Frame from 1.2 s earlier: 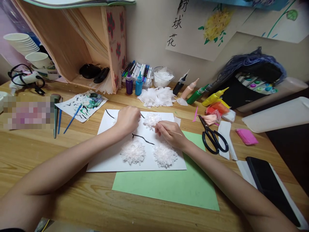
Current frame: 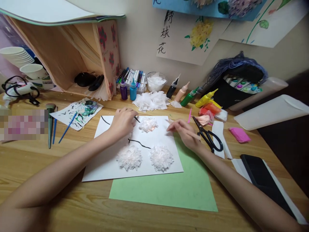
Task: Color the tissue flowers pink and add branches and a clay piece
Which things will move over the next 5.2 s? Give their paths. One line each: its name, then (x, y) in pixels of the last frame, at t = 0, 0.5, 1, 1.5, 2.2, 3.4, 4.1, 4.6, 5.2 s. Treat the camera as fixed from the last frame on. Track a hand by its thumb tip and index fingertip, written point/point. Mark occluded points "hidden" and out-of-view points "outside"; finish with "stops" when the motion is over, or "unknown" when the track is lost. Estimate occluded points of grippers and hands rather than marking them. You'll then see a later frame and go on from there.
wooden craft stick: (184, 131) (175, 145) (182, 129) (172, 136) (172, 145) (166, 141) (167, 140) (165, 138) (166, 132)
white sheet with tissue flowers: (134, 148) (127, 145) (126, 149) stops
small white tissue square: (172, 124) (172, 124) (170, 124) (153, 135) (150, 136) hidden hidden hidden hidden
left hand: (133, 121)/(138, 117) (133, 120)/(140, 118) (130, 124)/(141, 115) (153, 135)/(149, 138) (144, 135)/(142, 138) (129, 121)/(131, 120) stops
right hand: (175, 125)/(170, 130) (166, 141)/(158, 139) (170, 125)/(174, 127) (155, 137)/(162, 134) (168, 139)/(158, 135) (156, 133)/(157, 142) (161, 132)/(159, 142) (159, 130)/(157, 140) (161, 122)/(159, 135)

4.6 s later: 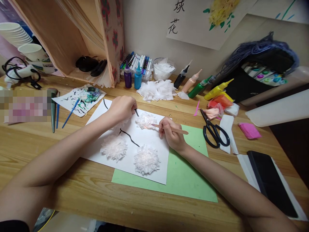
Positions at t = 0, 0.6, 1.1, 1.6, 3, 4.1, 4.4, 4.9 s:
wooden craft stick: (170, 129) (171, 122) (168, 127) (171, 120) (169, 100) (182, 108) (171, 129) (179, 136)
small white tissue square: hidden hidden hidden hidden hidden (164, 106) (154, 126) (151, 130)
left hand: (133, 111)/(135, 109) (132, 111)/(135, 109) (132, 110)/(135, 109) (131, 110)/(134, 109) (132, 111)/(135, 113) (133, 108)/(136, 109) (151, 126)/(152, 122) (148, 126)/(148, 128)
right hand: (163, 120)/(161, 130) (166, 112)/(163, 125) (161, 119)/(161, 130) (165, 111)/(164, 125) (164, 97)/(163, 97) (169, 108)/(174, 106) (159, 129)/(164, 128) (173, 128)/(160, 135)

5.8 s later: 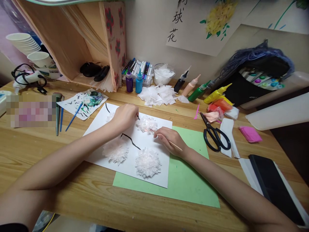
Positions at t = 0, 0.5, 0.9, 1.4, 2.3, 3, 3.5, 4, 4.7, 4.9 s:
wooden craft stick: (167, 140) (169, 131) (176, 140) (167, 135) (168, 133) (180, 132) hidden hidden (164, 96) (175, 101)
white sheet with tissue flowers: (130, 143) (130, 143) (130, 143) (130, 143) (130, 143) (130, 143) (129, 141) (132, 136) stops
small white tissue square: hidden hidden hidden hidden hidden hidden hidden hidden (152, 90) (157, 98)
left hand: (134, 117)/(136, 117) (134, 117)/(136, 117) (134, 117)/(137, 117) (134, 117)/(136, 117) (134, 117)/(136, 117) (134, 117)/(138, 116) (132, 114)/(137, 111) (131, 110)/(136, 106) (134, 111)/(139, 107) (139, 106)/(143, 102)
right hand: (159, 134)/(155, 140) (162, 121)/(160, 133) (167, 130)/(164, 143) (161, 128)/(158, 138) (161, 125)/(158, 137) (176, 125)/(164, 128) unknown

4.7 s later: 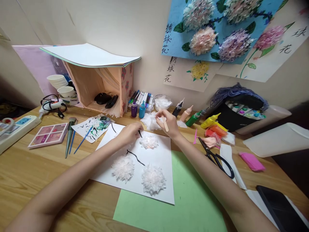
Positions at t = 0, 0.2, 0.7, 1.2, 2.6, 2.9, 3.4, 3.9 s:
wooden craft stick: (165, 123) (175, 129) (173, 152) (167, 158) (166, 150) (164, 152) (161, 136) (162, 130)
small white tissue square: (154, 118) (159, 125) (155, 149) (151, 149) hidden hidden hidden hidden
left hand: (138, 135)/(143, 131) (143, 131)/(146, 128) (154, 145)/(154, 147) (148, 144)/(149, 147) (136, 138)/(140, 139) stops
right hand: (157, 119)/(157, 118) (163, 124)/(166, 124) (162, 146)/(162, 147) (162, 153)/(159, 153) (159, 142)/(161, 153) (155, 145)/(157, 154) (155, 129)/(157, 139) (157, 127)/(158, 127)

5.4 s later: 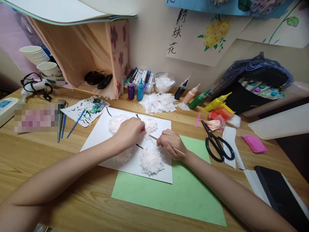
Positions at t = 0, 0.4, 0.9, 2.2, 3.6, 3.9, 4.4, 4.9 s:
wooden craft stick: (167, 145) (163, 142) (161, 133) (163, 139) (168, 118) (179, 129) (162, 131) (169, 141)
small white tissue square: hidden hidden hidden hidden (157, 110) (163, 125) (151, 131) (151, 132)
left hand: (144, 131)/(142, 133) (140, 127)/(138, 128) (133, 125)/(135, 126) stops
right hand: (164, 140)/(159, 148) (157, 138)/(155, 145) (156, 125)/(156, 138) (159, 132)/(157, 144) (161, 113)/(162, 113) (168, 127)/(172, 126) (155, 130)/(156, 130) (167, 136)/(161, 144)

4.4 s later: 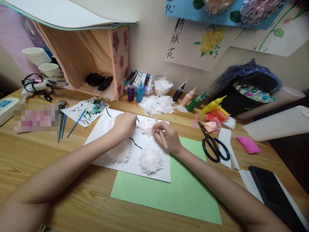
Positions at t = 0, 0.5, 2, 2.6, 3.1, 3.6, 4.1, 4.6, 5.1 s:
wooden craft stick: (161, 132) (167, 141) (167, 135) (160, 119) (171, 127) (170, 114) (164, 115) (180, 119) (163, 129)
small white tissue square: hidden hidden hidden hidden hidden hidden hidden (169, 113) (151, 128)
left hand: (132, 125)/(133, 127) (131, 125)/(133, 128) (130, 125)/(133, 127) (131, 124)/(133, 127) (133, 122)/(136, 119) (129, 124)/(136, 114) (129, 124)/(136, 116) stops
right hand: (154, 131)/(155, 131) (166, 136)/(159, 144) (164, 127)/(160, 138) (153, 111)/(152, 126) (170, 115)/(169, 131) (162, 112)/(162, 115) (158, 111)/(160, 112) (171, 117)/(175, 119) (156, 129)/(159, 131)

